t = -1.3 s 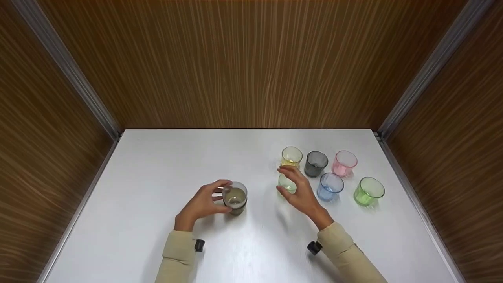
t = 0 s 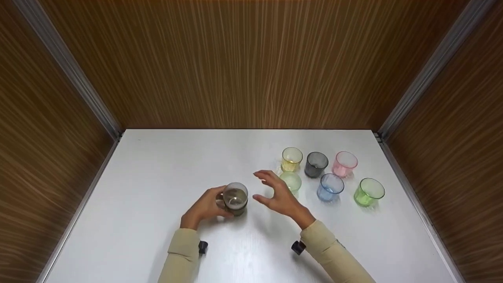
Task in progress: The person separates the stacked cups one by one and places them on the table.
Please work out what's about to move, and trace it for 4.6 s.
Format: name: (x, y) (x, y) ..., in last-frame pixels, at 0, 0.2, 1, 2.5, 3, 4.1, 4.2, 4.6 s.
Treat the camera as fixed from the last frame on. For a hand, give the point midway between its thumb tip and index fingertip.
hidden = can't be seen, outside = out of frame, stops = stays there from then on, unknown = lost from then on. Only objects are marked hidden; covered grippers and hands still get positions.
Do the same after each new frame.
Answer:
frosted clear cup: (236, 196) (236, 196) (236, 195) (299, 191) (325, 205) (352, 216) stops
right hand: (257, 184) (252, 188) (241, 193) (304, 189) (332, 202) (359, 213) stops

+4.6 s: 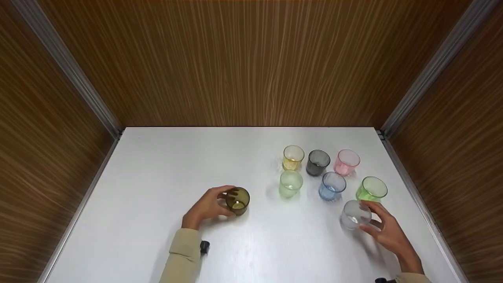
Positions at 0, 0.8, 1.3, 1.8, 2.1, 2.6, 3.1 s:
dark olive glass cup: (237, 201) (238, 201) (243, 201) (263, 206) (277, 210) (294, 214) (304, 217)
left hand: (242, 201) (242, 201) (247, 201) (267, 206) (282, 210) (299, 214) (308, 216)
right hand: (363, 211) (365, 212) (372, 207) (371, 203) stops

